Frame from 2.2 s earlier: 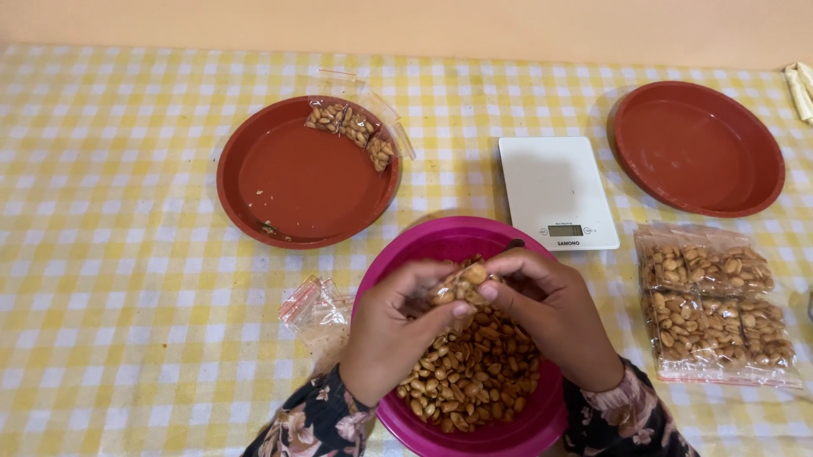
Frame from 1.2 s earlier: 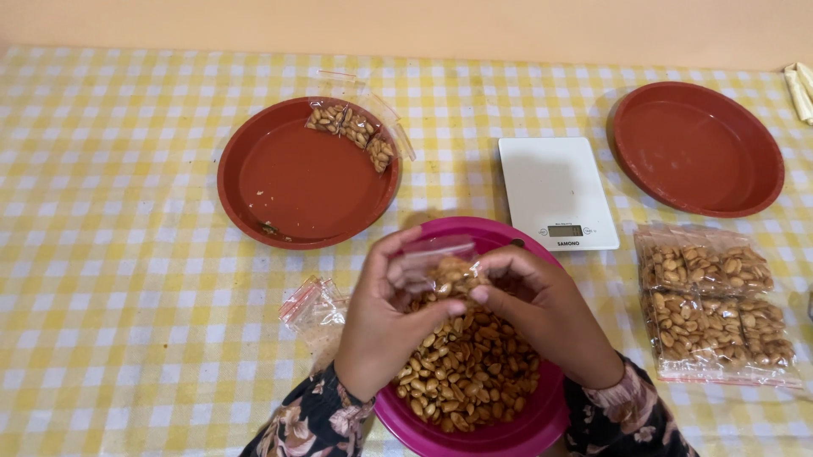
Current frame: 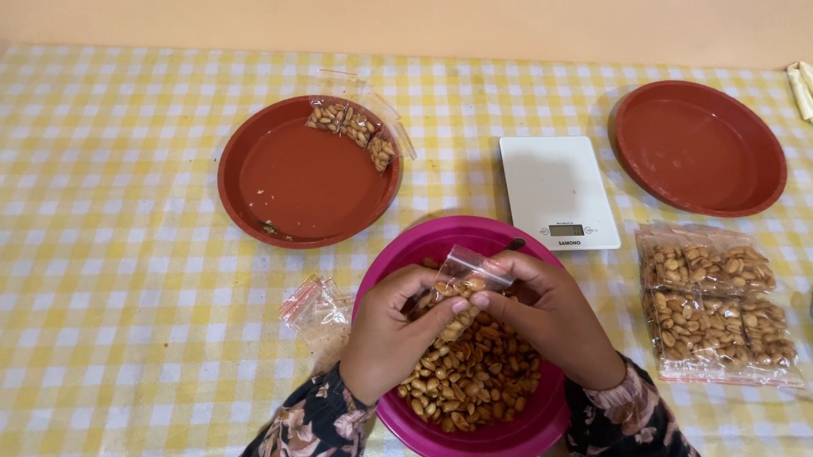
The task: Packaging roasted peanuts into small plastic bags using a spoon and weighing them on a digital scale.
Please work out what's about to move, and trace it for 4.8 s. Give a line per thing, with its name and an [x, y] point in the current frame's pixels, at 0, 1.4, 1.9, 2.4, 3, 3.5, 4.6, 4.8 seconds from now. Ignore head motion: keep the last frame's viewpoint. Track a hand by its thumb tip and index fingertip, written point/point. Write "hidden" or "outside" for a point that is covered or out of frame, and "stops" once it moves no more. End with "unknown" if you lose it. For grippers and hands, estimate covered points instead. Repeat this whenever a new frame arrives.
full small zip bag of peanuts: [462, 287] [460, 289] [460, 297] [464, 279] [465, 282] [458, 287] [468, 265] [469, 271]
left hand: [464, 301]/[464, 289] [459, 298]/[457, 278] [460, 298]/[458, 288] [462, 300]/[465, 287] [446, 290]/[455, 276] [464, 302]/[462, 274] [455, 306]/[456, 263] [464, 319]/[460, 263]
right hand: [472, 294]/[468, 289] [478, 296]/[469, 269] [470, 301]/[466, 275] [473, 302]/[481, 250] [478, 296]/[489, 250] [487, 284]/[498, 257] [518, 260]/[531, 237] [488, 286]/[498, 230]

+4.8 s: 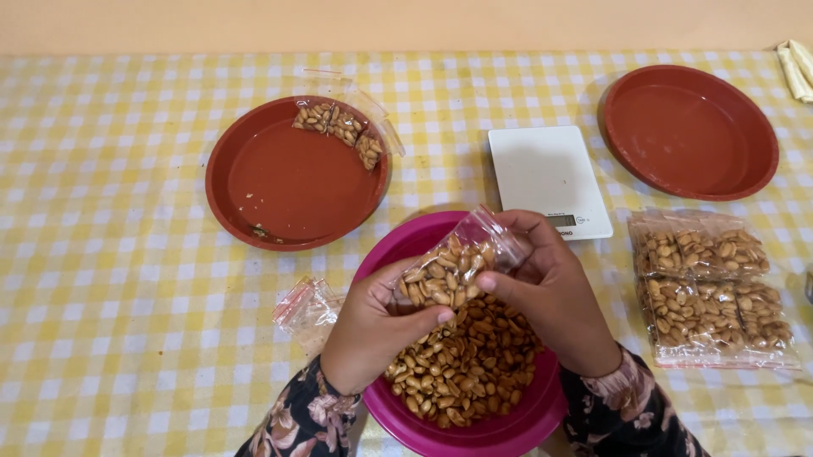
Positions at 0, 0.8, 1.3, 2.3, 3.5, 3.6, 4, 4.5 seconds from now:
full small zip bag of peanuts: [457, 267] [470, 289] [472, 284] [749, 326] [763, 319] [762, 318] [749, 318] [749, 318]
left hand: [454, 315]/[449, 259] [424, 285]/[441, 269] [449, 302]/[449, 275] [428, 296]/[435, 259] [425, 291]/[436, 262] [427, 293]/[438, 263] [433, 290]/[445, 263] [433, 290]/[449, 266]
right hand: [476, 281]/[486, 224] [512, 243]/[502, 259] [521, 242]/[504, 245] [776, 336]/[798, 330] [687, 320]/[721, 281] [684, 321]/[720, 280] [787, 331]/[787, 299] [710, 291]/[687, 270]

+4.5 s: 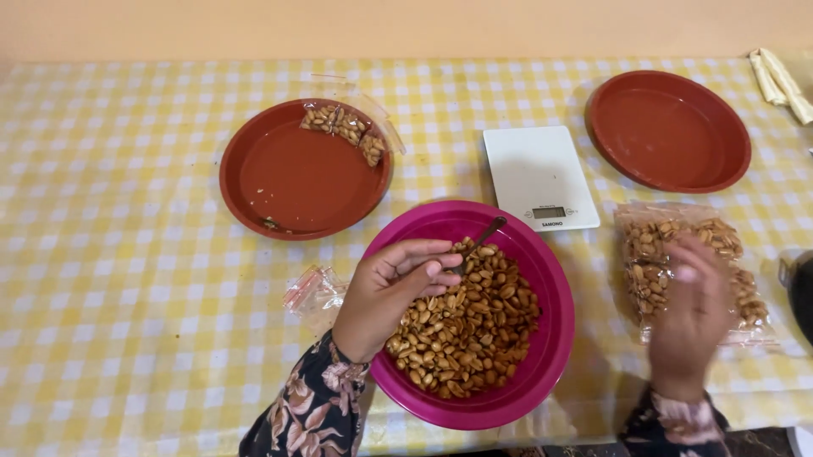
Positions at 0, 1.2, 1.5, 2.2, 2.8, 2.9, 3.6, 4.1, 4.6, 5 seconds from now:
partly filled small zip bag of peanuts: [377, 146] [388, 135] [428, 206] [482, 248] [462, 270] [458, 270] [464, 273] [482, 300] [488, 300] [466, 272]
left hand: [438, 265]/[451, 246] [397, 163]/[389, 129] [420, 223]/[429, 158] [447, 244]/[458, 233] [463, 262]/[468, 266] [460, 259]/[465, 271] [460, 267]/[462, 270] [476, 292]/[480, 299] [479, 293]/[482, 303] [462, 276]/[454, 288]
right hand: [687, 265]/[667, 249] [510, 202]/[485, 191] [526, 194]/[509, 177] [482, 247]/[484, 251] [455, 280]/[466, 282] [462, 276]/[470, 284] [470, 266]/[469, 265] [481, 288]/[483, 296] [488, 287]/[489, 296] [480, 267]/[477, 267]

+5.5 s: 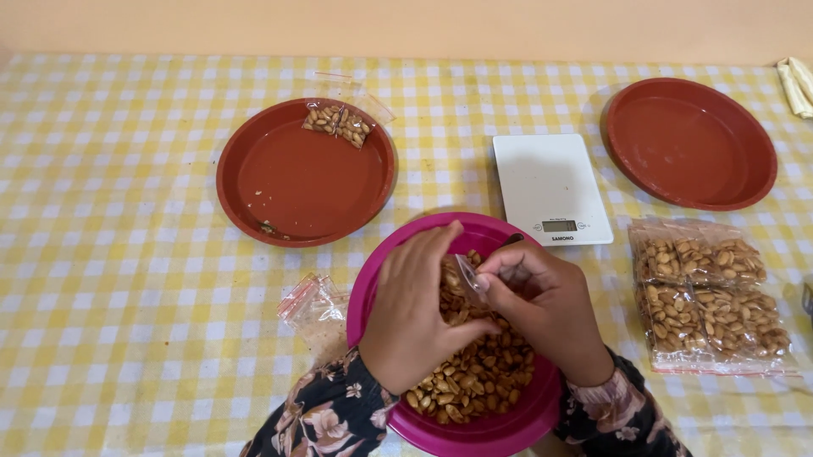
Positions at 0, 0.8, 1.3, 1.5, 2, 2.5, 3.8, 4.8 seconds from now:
partly filled small zip bag of peanuts: [466, 282] [464, 310] [472, 300] [473, 298] [482, 276] [463, 260] [468, 252] [530, 217]
left hand: [501, 330]/[457, 225] [482, 341]/[487, 253] [473, 311]/[492, 277] [473, 305]/[491, 290] [458, 286]/[478, 253] [465, 287]/[437, 229] [465, 292]/[453, 239] [434, 258]/[435, 219]
right hand: [482, 278]/[479, 276] [505, 312]/[476, 313] [495, 316]/[468, 288] [497, 316]/[470, 286] [522, 290]/[511, 254] [511, 298]/[514, 217] [496, 256]/[485, 239] [558, 209]/[542, 202]

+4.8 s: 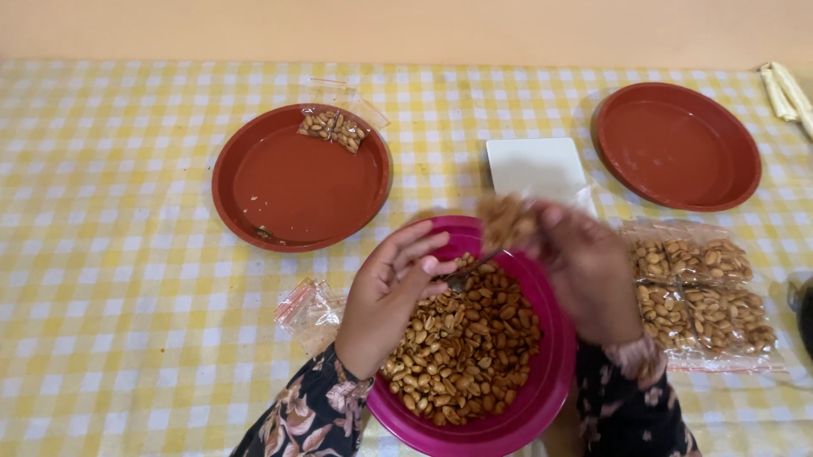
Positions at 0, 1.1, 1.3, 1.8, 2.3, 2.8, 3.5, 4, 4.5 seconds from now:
partly filled small zip bag of peanuts: [523, 220] [552, 180] [552, 180] [552, 180] [552, 180] [552, 180] [552, 180] [554, 180] [572, 171]
left hand: [430, 261]/[430, 222] [419, 255]/[427, 227] [420, 253]/[427, 230] [416, 254]/[424, 234] [411, 255]/[417, 236] stops
right hand: [550, 212]/[534, 205] [627, 179]/[629, 166] [648, 176]/[646, 164] [645, 175]/[656, 169] [627, 175]/[628, 169] [613, 187]/[609, 163] [597, 183]/[599, 179] [594, 183]/[600, 182] [601, 168]/[603, 169]

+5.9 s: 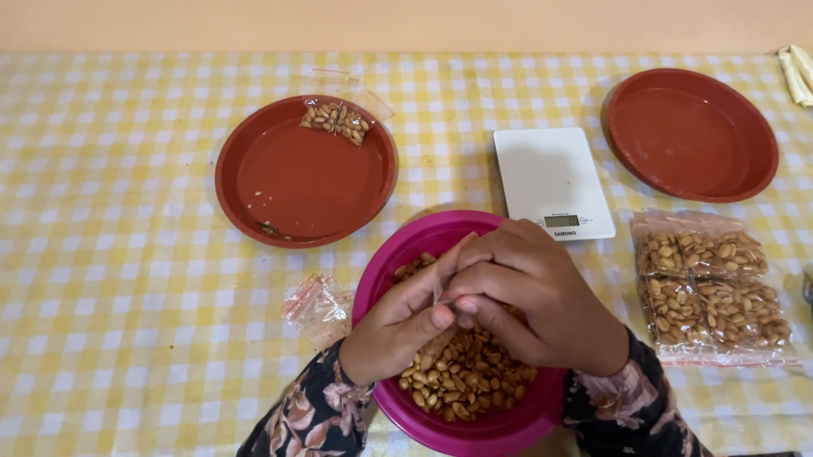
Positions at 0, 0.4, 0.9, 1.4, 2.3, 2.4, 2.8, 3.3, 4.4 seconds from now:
partly filled small zip bag of peanuts: [441, 311] [444, 290] [395, 264] [397, 262] [386, 253] stops
small metal spoon: [473, 273] [477, 267] [483, 260] [476, 269] [472, 259] [472, 258] [470, 241] [463, 256] [473, 263]
left hand: [450, 309]/[481, 242] [441, 292]/[470, 261] [368, 246]/[410, 229] [372, 249]/[407, 220] [356, 247]/[385, 214] [357, 248]/[385, 217] [360, 245]/[386, 213] stops
right hand: [463, 300]/[451, 306] [474, 298]/[454, 297] [511, 231]/[518, 217] [476, 257]/[471, 261] [488, 241]/[476, 254] [491, 238]/[477, 252] [497, 230]/[487, 233] [481, 251]/[470, 247] [503, 223]/[492, 243]

